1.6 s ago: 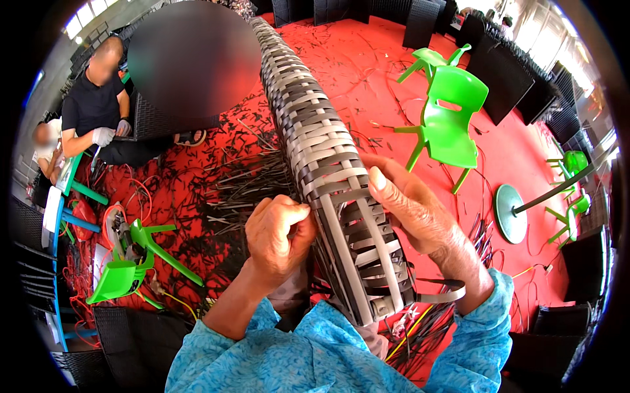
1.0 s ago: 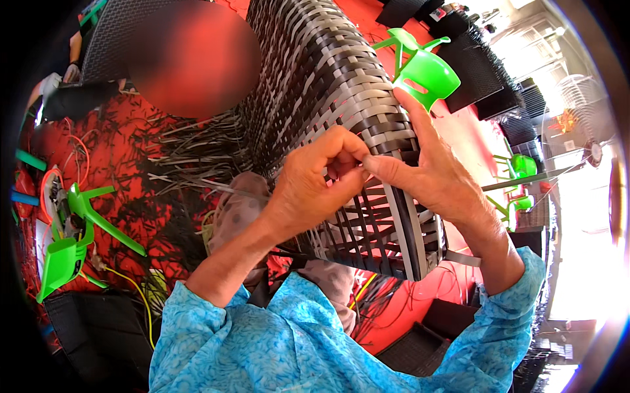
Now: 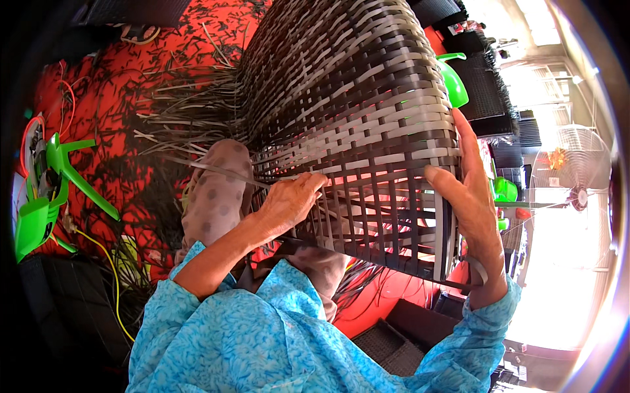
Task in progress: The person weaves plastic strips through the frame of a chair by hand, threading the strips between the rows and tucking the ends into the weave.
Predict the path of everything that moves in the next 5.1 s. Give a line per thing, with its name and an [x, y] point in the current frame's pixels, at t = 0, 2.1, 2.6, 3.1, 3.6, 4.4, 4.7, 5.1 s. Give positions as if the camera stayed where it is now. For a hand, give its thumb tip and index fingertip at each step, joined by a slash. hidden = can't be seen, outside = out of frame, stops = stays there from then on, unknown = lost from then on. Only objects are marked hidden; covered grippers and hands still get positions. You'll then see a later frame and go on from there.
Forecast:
woven wicker chair frame: [349, 133] [340, 128] [340, 127] [356, 121] [394, 110] [324, 152] [275, 144] [272, 136]
left hand: [315, 192]/[320, 178] [365, 187]/[363, 163] [350, 183]/[347, 169] [314, 176]/[311, 168] [389, 187]/[409, 150] [385, 172]/[332, 77] [254, 185]/[211, 61] [238, 203]/[197, 79]
right hand: [433, 168]/[450, 111] [430, 166]/[458, 114] [430, 162]/[458, 115] [426, 164]/[453, 112] [458, 145]/[420, 116] [290, 198]/[267, 173] [220, 188]/[202, 173] [216, 219]/[197, 208]

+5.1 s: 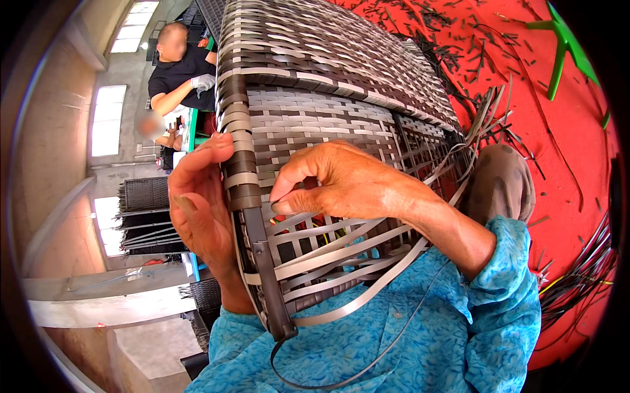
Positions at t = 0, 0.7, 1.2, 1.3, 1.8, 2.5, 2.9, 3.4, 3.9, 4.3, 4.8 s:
woven wicker chair frame: [320, 133] [305, 126] [265, 219] [252, 164] [228, 161] [199, 162] [199, 173] [197, 177] [203, 163] [210, 151] [206, 137]
gray plastic weaving strip: [276, 204] [281, 202] [223, 203] [273, 154] [373, 148] [413, 250] [399, 314] [448, 272] [417, 271] [421, 271] [305, 226]
left hand: [170, 204]/[203, 148] [182, 191]/[220, 150] [234, 216]/[263, 200] [237, 210]/[260, 197] [194, 220]/[231, 213] [192, 235]/[238, 231] [198, 248]/[248, 241] [209, 253]/[247, 242] [231, 234]/[248, 234] [255, 232]/[256, 230] [289, 295]/[258, 236]
right hand: [281, 208]/[280, 201] [286, 192]/[316, 194] [217, 210]/[268, 186] [289, 175]/[313, 143] [592, 182]/[596, 179] [587, 239]/[588, 226] [595, 240]/[592, 227] [605, 273]/[605, 265] unknown

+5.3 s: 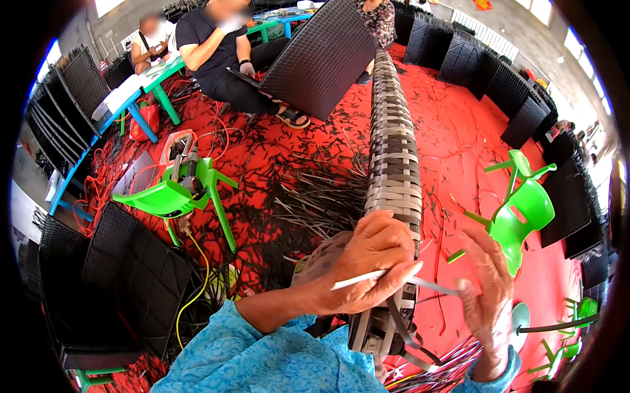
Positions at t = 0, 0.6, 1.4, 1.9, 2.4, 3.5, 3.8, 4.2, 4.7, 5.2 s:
woven wicker chair frame: [394, 192] [407, 209] [399, 216] [397, 217] [417, 218] stops
gray plastic weaving strip: [413, 280] [466, 234] [448, 244] [403, 263] [385, 254] [409, 273] [407, 263] [400, 264] [409, 269] [377, 249]
left hand: [414, 261]/[407, 265] [408, 297]/[398, 278] [381, 273]/[380, 261] [378, 272]/[384, 253] [361, 239]/[358, 237] [362, 248]/[365, 257] [351, 242]/[354, 251] [349, 248]/[352, 258] [368, 257]/[371, 268] [349, 227]/[359, 244]
right hand: [449, 276]/[463, 237] [472, 248]/[456, 241] [455, 256]/[453, 256] [415, 268]/[418, 262] [427, 279]/[436, 256] [459, 261]/[465, 243] [461, 275]/[461, 271] [452, 267]/[456, 256] [462, 266]/[469, 254] [409, 259]/[409, 250]

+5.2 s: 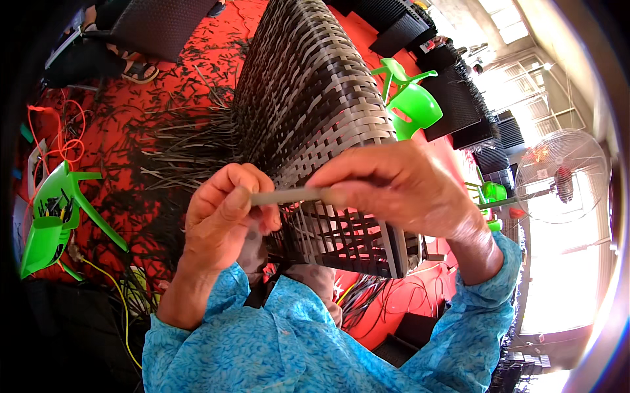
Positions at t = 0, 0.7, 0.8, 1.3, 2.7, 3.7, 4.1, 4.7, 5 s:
woven wicker chair frame: [315, 133] [315, 133] [315, 133] [315, 146] [303, 155] [293, 156] [302, 153] [304, 159] [299, 160]
gray plastic weaving strip: [285, 196] [386, 197] [385, 197] [360, 197] [362, 203] [343, 208] [350, 205] [325, 218] [326, 214]
left hand: [237, 181]/[256, 196] [360, 204]/[371, 202] [362, 206]/[371, 201] [344, 194]/[341, 204] [354, 200]/[358, 204] [326, 199]/[344, 200] [345, 207]/[355, 203] [317, 221]/[315, 223] [315, 210]/[325, 212]
right hand: [334, 197]/[326, 183] [407, 195]/[420, 196] [401, 197]/[412, 198] [394, 188]/[397, 170] [375, 195]/[380, 187] [356, 207]/[359, 199] [361, 200]/[360, 193] [339, 207]/[337, 199] [335, 216]/[334, 207]

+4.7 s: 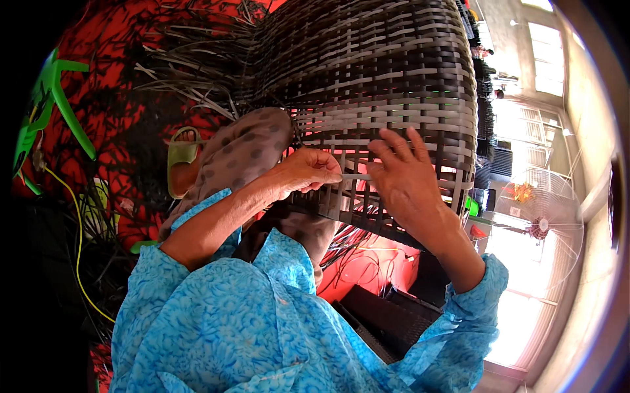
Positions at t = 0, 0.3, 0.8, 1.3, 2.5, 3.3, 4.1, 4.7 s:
woven wicker chair frame: [369, 108] [367, 108] [364, 103] [370, 113] [413, 125] [407, 116] [414, 107] [399, 117]
gray plastic weaving strip: [354, 177] [357, 173] [360, 174] [330, 148] [300, 137] [421, 161] [446, 161] [408, 155]
left hand: [341, 176]/[337, 177] [346, 164]/[351, 169] [351, 166]/[357, 163] [273, 122]/[270, 125] [175, 102]/[176, 99] [402, 160]/[413, 127] [436, 158]/[451, 146] [391, 159]/[397, 140]
right hand: [378, 172]/[377, 162] [370, 179]/[372, 170] [372, 166]/[372, 162] [413, 160]/[411, 138] [463, 177]/[471, 169] [441, 178]/[435, 160] [464, 172]/[455, 134] [461, 177]/[463, 130]

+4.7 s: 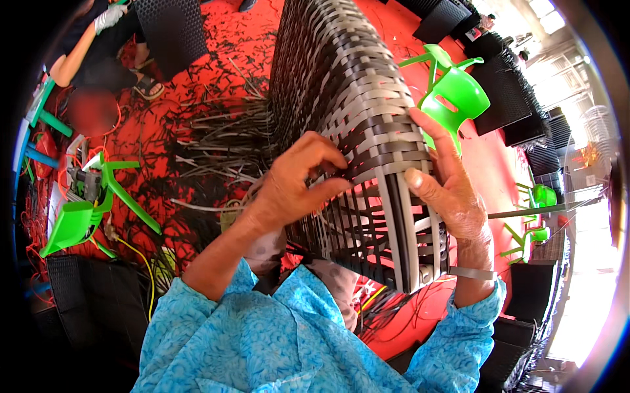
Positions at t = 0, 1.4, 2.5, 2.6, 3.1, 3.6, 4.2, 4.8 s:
woven wicker chair frame: [345, 142] [345, 142] [297, 135] [298, 138] [295, 141] [318, 164] [296, 145] [278, 139]
gray plastic weaving strip: [364, 177] [329, 181] hidden hidden hidden hidden hidden hidden
gray plastic weaving strip: hidden hidden hidden hidden [333, 182] [315, 169] [294, 170] [263, 175]
left hand: [347, 188]/[340, 168] [304, 194]/[314, 180] [299, 184]/[320, 157] [301, 185]/[317, 158] [276, 185]/[292, 166] [318, 199]/[314, 166] [249, 195]/[239, 193] [225, 204]/[223, 201]
right hand: [404, 175]/[409, 117] [438, 167]/[413, 131] [317, 206]/[296, 180] [313, 207]/[292, 183] [353, 178]/[357, 179] [354, 180]/[361, 156] [386, 206]/[386, 205] [420, 259]/[419, 253]

